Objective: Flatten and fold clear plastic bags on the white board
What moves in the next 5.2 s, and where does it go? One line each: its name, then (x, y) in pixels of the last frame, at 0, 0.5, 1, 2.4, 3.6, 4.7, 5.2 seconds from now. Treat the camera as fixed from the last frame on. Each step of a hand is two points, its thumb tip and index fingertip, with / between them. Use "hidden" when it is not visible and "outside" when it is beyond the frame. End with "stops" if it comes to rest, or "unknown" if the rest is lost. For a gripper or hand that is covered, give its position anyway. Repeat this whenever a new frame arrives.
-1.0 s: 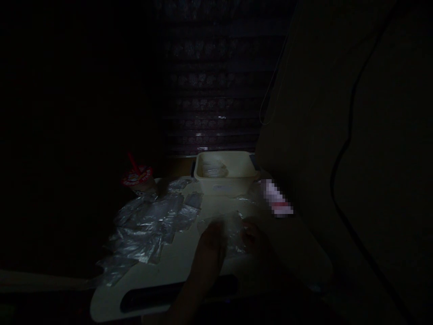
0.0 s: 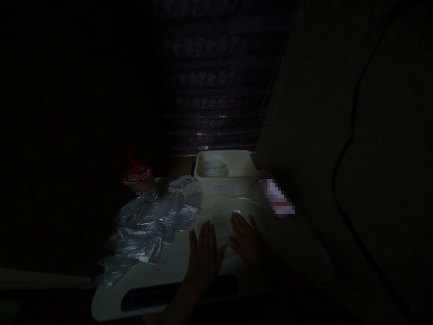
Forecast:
right hand: (231, 240)/(228, 220) (231, 233)/(227, 216) (230, 235)/(229, 217) (252, 220)/(249, 204) (251, 207)/(236, 214) (235, 230)/(235, 236) (238, 229)/(236, 231)

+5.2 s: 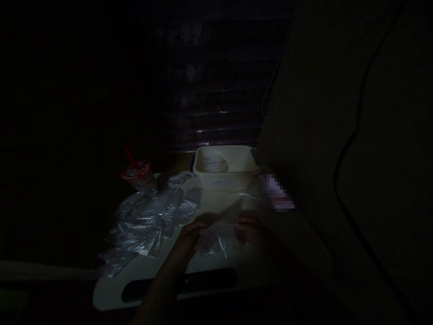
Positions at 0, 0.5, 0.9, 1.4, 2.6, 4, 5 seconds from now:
left hand: (205, 230)/(209, 225) (202, 233)/(204, 236) (212, 234)/(217, 217) (211, 244)/(214, 225) (206, 248)/(211, 227) (210, 246)/(211, 226) (210, 245)/(211, 225)

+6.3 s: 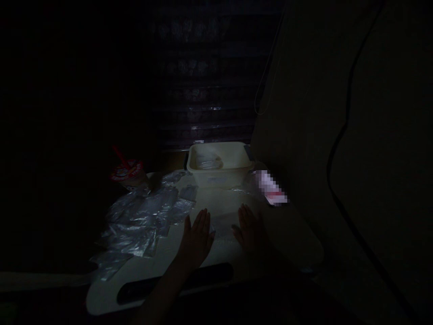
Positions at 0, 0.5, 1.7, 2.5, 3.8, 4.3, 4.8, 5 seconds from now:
clear plastic bag: (221, 227) (221, 227) (212, 214) (215, 214) (215, 220) (211, 221) hidden hidden
left hand: (213, 233)/(211, 216) (213, 235)/(211, 215) (211, 213)/(212, 210) (210, 214)/(214, 210) (202, 216)/(208, 211) (212, 231)/(214, 213) unknown
right hand: (234, 226)/(237, 211) (226, 221)/(224, 217) (217, 212)/(219, 215) (219, 213)/(223, 220) (233, 217)/(225, 216) (208, 234)/(208, 213) stops

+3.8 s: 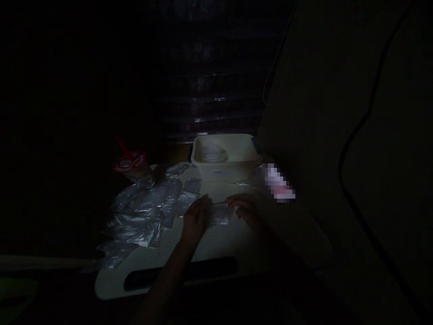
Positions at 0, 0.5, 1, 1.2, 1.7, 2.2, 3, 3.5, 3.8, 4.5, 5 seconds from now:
clear plastic bag: (219, 214) (215, 215) hidden hidden hidden hidden (220, 216) (220, 216) (217, 216) (209, 216) (211, 195)
left hand: (206, 210)/(212, 204) (216, 225)/(218, 206) unknown
right hand: (237, 211)/(230, 211) (212, 227)/(212, 207) (211, 230)/(213, 208) (211, 230)/(213, 209) (211, 231)/(213, 209) (211, 231)/(214, 208) (217, 207)/(219, 206) (218, 208)/(219, 211) (218, 209)/(217, 211) (212, 210)/(215, 213) (218, 196)/(220, 199)

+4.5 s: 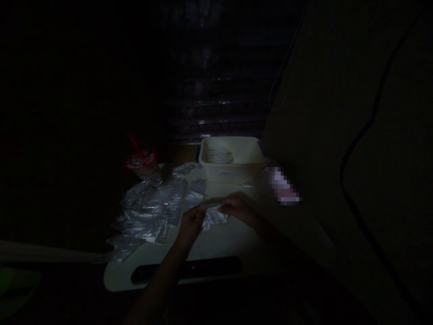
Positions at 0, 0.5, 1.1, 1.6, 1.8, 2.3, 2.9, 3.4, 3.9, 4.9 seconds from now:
clear plastic bag: (214, 216) (217, 196) (215, 149) (217, 153) (217, 153) (214, 152) (218, 155) stops
clear plastic bag: (198, 187) (198, 187) (198, 187) hidden hidden hidden hidden (201, 182) (203, 182) (211, 183)
left hand: (205, 209)/(205, 218) (212, 197)/(211, 203) (197, 140)/(202, 141) (212, 149)/(211, 150) (214, 149)/(212, 149) (202, 146)/(208, 143) (197, 184)/(200, 181) (200, 187)/(203, 182) (202, 185)/(205, 183) (210, 186)/(214, 186)
right hand: (218, 210)/(220, 213) (225, 196)/(227, 199) (226, 146)/(228, 149) (225, 147)/(225, 149) (224, 149)/(222, 149) (224, 146)/(216, 146) (219, 188)/(210, 184) (219, 185)/(212, 184) (219, 187)/(212, 186) (214, 190)/(209, 189)

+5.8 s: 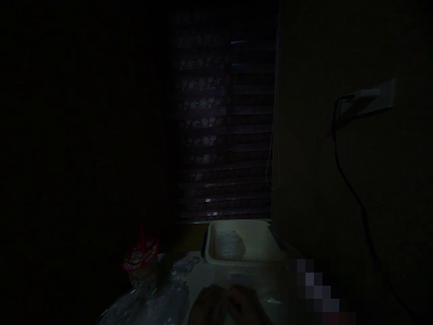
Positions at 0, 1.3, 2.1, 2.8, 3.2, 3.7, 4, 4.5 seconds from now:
clear plastic bag: (225, 292) (223, 295) (226, 292) (225, 304) (224, 303) (223, 302) (227, 305) (231, 310)
left hand: (222, 299)/(228, 300) (220, 305)/(219, 289) (214, 290)/(214, 301) (222, 300)/(220, 300) (218, 293)/(219, 285) (214, 289)/(214, 282) (218, 294)/(218, 284) (219, 292)/(217, 285)
right hand: (226, 302)/(224, 305) (230, 292)/(230, 302) (238, 300)/(235, 281) (232, 309)/(234, 318) (230, 314)/(231, 315) (232, 301)/(232, 310) (236, 304)/(234, 310) (238, 300)/(241, 308)

